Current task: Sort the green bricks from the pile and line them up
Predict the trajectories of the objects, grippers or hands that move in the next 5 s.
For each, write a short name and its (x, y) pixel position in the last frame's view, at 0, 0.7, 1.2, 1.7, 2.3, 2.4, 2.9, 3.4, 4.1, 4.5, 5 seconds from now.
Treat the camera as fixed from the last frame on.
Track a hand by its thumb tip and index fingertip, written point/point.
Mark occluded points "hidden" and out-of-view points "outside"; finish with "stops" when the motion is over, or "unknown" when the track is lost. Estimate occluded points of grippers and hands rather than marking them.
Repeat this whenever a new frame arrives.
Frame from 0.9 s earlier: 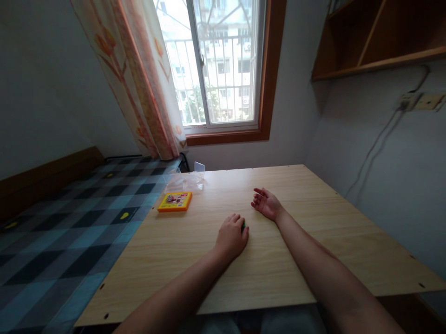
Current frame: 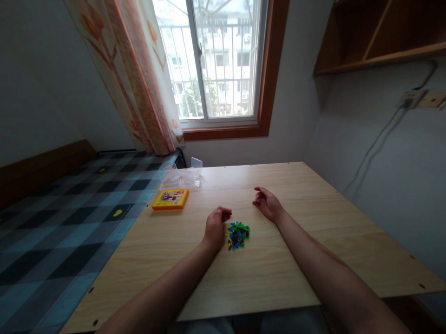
small blue brick: hidden hidden hidden hidden (233, 223) (233, 223) (230, 223) (228, 223) (223, 227) stops
left hand: (220, 207)/(229, 213) (222, 210)/(226, 210) (231, 223)/(233, 210) (228, 221)/(239, 221) (230, 222)/(241, 221) (229, 221)/(240, 220) (225, 218)/(234, 222) (223, 217)/(231, 221) (220, 219)/(228, 225) (220, 222)/(233, 227) (223, 219)/(236, 217)
right hand: (259, 189)/(257, 189) (246, 217)/(240, 219) (251, 220)/(240, 226) (249, 222)/(238, 225) (251, 220)/(241, 224) (251, 219)/(241, 223) (249, 220)/(238, 223) (249, 218)/(238, 220) (249, 223)/(238, 226) (249, 223)/(238, 227) (250, 224)/(240, 229)

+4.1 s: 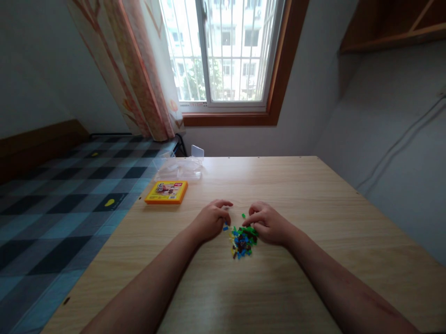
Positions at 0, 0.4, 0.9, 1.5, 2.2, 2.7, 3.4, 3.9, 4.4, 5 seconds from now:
left hand: (222, 218)/(231, 226) (221, 222)/(237, 228) (225, 218)/(240, 217) (222, 223)/(241, 226) (222, 224)/(237, 228) (223, 224)/(241, 226) (224, 223)/(242, 222) (230, 223)/(245, 222) (228, 222)/(240, 223) (228, 223)/(243, 218)
right hand: (255, 225)/(243, 229) (256, 225)/(244, 230) (257, 227)/(245, 233) (256, 225)/(242, 228) (256, 224)/(244, 227) (255, 223)/(242, 225) (246, 221)/(246, 221) (249, 214)/(249, 216) (251, 214)/(248, 217) (255, 222)/(251, 228)

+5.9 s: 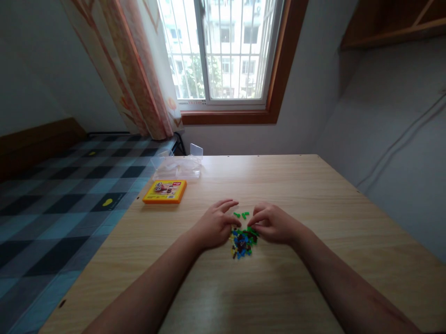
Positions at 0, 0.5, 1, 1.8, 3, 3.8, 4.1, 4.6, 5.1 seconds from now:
left hand: (228, 226)/(242, 228) (221, 212)/(229, 215) (223, 215)/(233, 218) (228, 221)/(239, 224) (241, 234)/(246, 235) (230, 219)/(232, 220) (212, 216)/(213, 219) (218, 224)/(216, 229) (224, 234)/(238, 235)
right hand: (255, 228)/(249, 231) (256, 226)/(249, 229) (252, 220)/(249, 222) (249, 221)/(250, 220) (254, 219)/(256, 220) (258, 229)/(248, 234) (258, 229)/(249, 233) (257, 227)/(248, 230) (254, 225)/(244, 226)

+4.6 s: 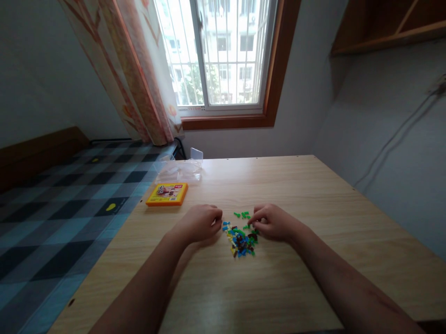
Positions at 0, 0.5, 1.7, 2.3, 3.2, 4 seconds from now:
left hand: (220, 223)/(218, 228) (226, 233)/(239, 234) (226, 229)/(239, 230) (224, 226)/(235, 230) (228, 232)/(241, 235) (225, 227)/(237, 230)
right hand: (257, 225)/(249, 229) (254, 224)/(245, 225) (248, 233)/(239, 234) (250, 224)/(241, 225) (253, 224)/(246, 227) (248, 232)/(239, 235)

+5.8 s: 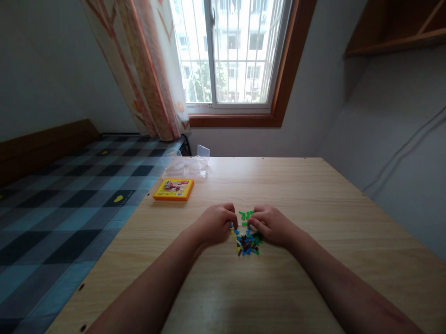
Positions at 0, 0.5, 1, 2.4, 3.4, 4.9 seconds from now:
left hand: (229, 222)/(238, 229) (227, 222)/(239, 224) (227, 222)/(237, 226) (242, 233)/(255, 230) (240, 230)/(251, 230) (233, 218)/(246, 219)
right hand: (249, 221)/(256, 231) (253, 218)/(256, 229) (255, 221)/(260, 232) (266, 230)/(256, 233) (269, 221)/(262, 224) (267, 223)/(260, 227)

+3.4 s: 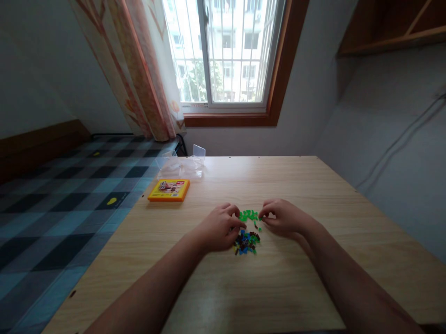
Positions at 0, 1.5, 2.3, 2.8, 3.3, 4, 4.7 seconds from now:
left hand: (236, 230)/(247, 230) (229, 218)/(242, 219) (238, 232)/(252, 229) (239, 232)/(252, 232) (242, 235)/(254, 231) (243, 238)/(254, 233) (246, 238)/(252, 236)
right hand: (265, 220)/(259, 223) (264, 222)/(257, 226) (261, 234)/(258, 234) (263, 227)/(260, 232) (259, 224)/(253, 228) (260, 230)/(255, 231) (264, 228)/(257, 231)

